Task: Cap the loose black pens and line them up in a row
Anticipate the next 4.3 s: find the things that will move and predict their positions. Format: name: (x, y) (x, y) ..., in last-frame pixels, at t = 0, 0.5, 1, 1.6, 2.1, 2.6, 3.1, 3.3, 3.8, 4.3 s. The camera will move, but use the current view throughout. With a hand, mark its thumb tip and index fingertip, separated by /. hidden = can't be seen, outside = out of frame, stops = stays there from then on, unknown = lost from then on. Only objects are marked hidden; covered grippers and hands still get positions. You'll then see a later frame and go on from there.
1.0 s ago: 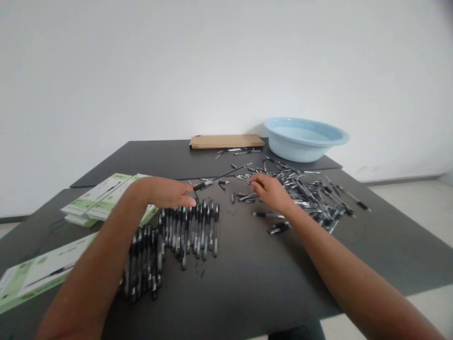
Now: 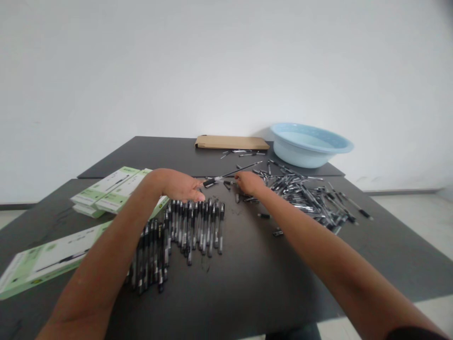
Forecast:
black gel pen with rubber grip: (206, 184) (209, 187) (210, 188) (212, 190) (213, 193) (214, 195) (216, 198) (217, 200) (220, 202) (221, 203)
thin black ink refill: (242, 169) (243, 173) (242, 177) (245, 179) (247, 181) (249, 184) (240, 191) (236, 196) hidden hidden
small silver pen tip: hidden hidden hidden (270, 170) (272, 174) (267, 178) (252, 187) (243, 194) (236, 198) (236, 200)
left hand: (205, 199)/(203, 196) (206, 203)/(202, 208) (207, 205)/(207, 207) (209, 207)/(214, 200) (211, 208)/(202, 217) (212, 209)/(206, 216) (212, 213)/(209, 217) (214, 215)/(210, 219) (215, 217)/(209, 222) (215, 217)/(210, 223)
right hand: (238, 181)/(236, 179) (233, 183)/(233, 181) (234, 181)/(235, 178) (272, 171)/(269, 169) (274, 174)/(273, 173) (270, 178)/(268, 176) (255, 190)/(253, 188) (247, 195)/(245, 194) (240, 201)/(237, 198) (238, 202)/(236, 200)

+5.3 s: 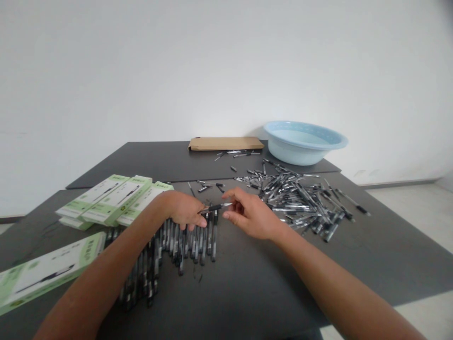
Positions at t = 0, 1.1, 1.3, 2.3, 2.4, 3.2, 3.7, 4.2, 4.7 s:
right hand: (225, 216)/(223, 201) (229, 213)/(229, 211) (230, 213)/(228, 207) (230, 214)/(229, 214) (229, 214)/(227, 212) (226, 212)/(227, 211) (225, 213)/(228, 215) (269, 175)/(269, 175) (269, 196)/(266, 197)

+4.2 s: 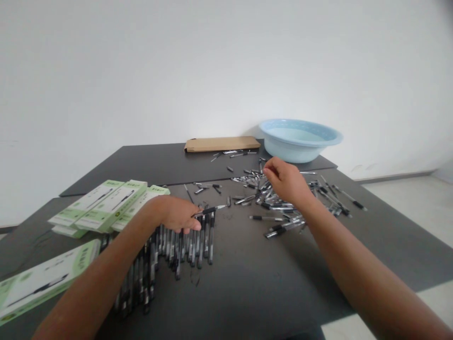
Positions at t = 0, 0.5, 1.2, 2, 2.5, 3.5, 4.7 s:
black gel pen with rubber grip: (205, 212) (208, 217) (210, 220) stops
small silver pen tip: (222, 207) (224, 212) (226, 216) stops
clear pen cap with black clip: hidden hidden (258, 197) (261, 187) (262, 186) (257, 195) (261, 191)
left hand: (199, 226)/(191, 233) (201, 230)/(194, 235) (202, 234)/(198, 237) (203, 236)/(198, 240) stops
right hand: (264, 175)/(264, 175) (265, 196)/(262, 196) (259, 199)/(258, 198) (265, 186)/(260, 183) (267, 182)/(266, 188) (260, 196)/(253, 193) (261, 189)/(265, 186)

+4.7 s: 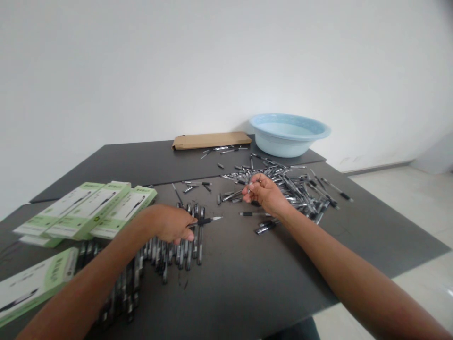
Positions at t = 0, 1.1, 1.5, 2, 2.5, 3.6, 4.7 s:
small silver pen tip: (217, 218) (218, 221) (219, 221) (220, 222) (219, 223) (220, 225) (222, 227)
clear pen cap with black clip: (250, 187) (251, 183) (250, 180) (250, 179) (251, 181) (255, 180) (244, 194)
right hand: (250, 185)/(254, 183) (252, 183)/(254, 178) (255, 182)/(252, 177) (254, 182)/(252, 177) (254, 181)/(254, 178) (257, 179)/(260, 178) (244, 198)/(243, 195)

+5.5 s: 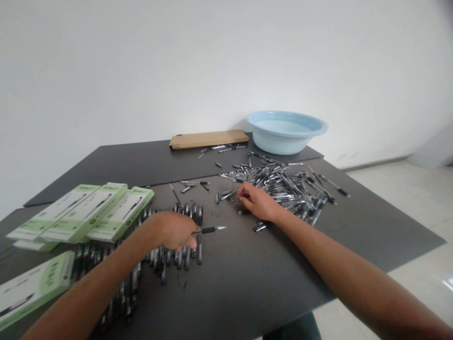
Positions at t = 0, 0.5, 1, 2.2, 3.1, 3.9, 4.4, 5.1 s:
black gel pen with rubber grip: (204, 231) (205, 231) (206, 233) (194, 216) (194, 216) (195, 218) (198, 220) (201, 223)
small silver pen tip: (221, 228) (222, 228) (223, 230) (210, 212) (209, 210) (211, 212) hidden hidden
clear pen cap with black clip: (238, 195) (243, 188) (233, 205) hidden hidden (225, 208) (218, 214) (219, 218)
left hand: (193, 244)/(188, 249) (192, 245)/(188, 250) (194, 246)/(188, 251) (183, 232)/(176, 240) (183, 233)/(174, 241) (185, 233)/(177, 241) (190, 236)/(188, 234) (191, 239)/(191, 233)
right hand: (243, 199)/(238, 196) (246, 191)/(244, 186) (237, 205)/(234, 206) (235, 189)/(234, 188) (247, 169)/(247, 167) (227, 210)/(223, 209) (224, 217)/(219, 214) (221, 222)/(216, 220)

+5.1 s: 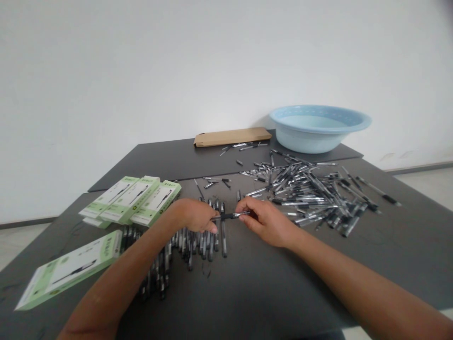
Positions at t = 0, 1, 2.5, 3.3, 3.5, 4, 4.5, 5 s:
black gel pen with rubber grip: (224, 217) (223, 219) (201, 240) hidden hidden hidden hidden hidden
clear pen barrel with black grip: (222, 180) (222, 180) (222, 180) (222, 180) (219, 181) (223, 171) (223, 198) (222, 208)
left hand: (214, 231)/(214, 226) (212, 232)/(216, 221) (202, 230)/(213, 214) (207, 233)/(215, 211) (208, 234)/(216, 212) (206, 234)/(214, 214) (212, 229)/(216, 201) (219, 231)/(220, 197)
right hand: (243, 218)/(239, 216) (240, 220)/(238, 218) (210, 218)/(206, 215) (236, 178)/(237, 178) (225, 179)/(228, 178) (234, 176)/(233, 175) (239, 197)/(239, 197) (232, 199)/(234, 198)

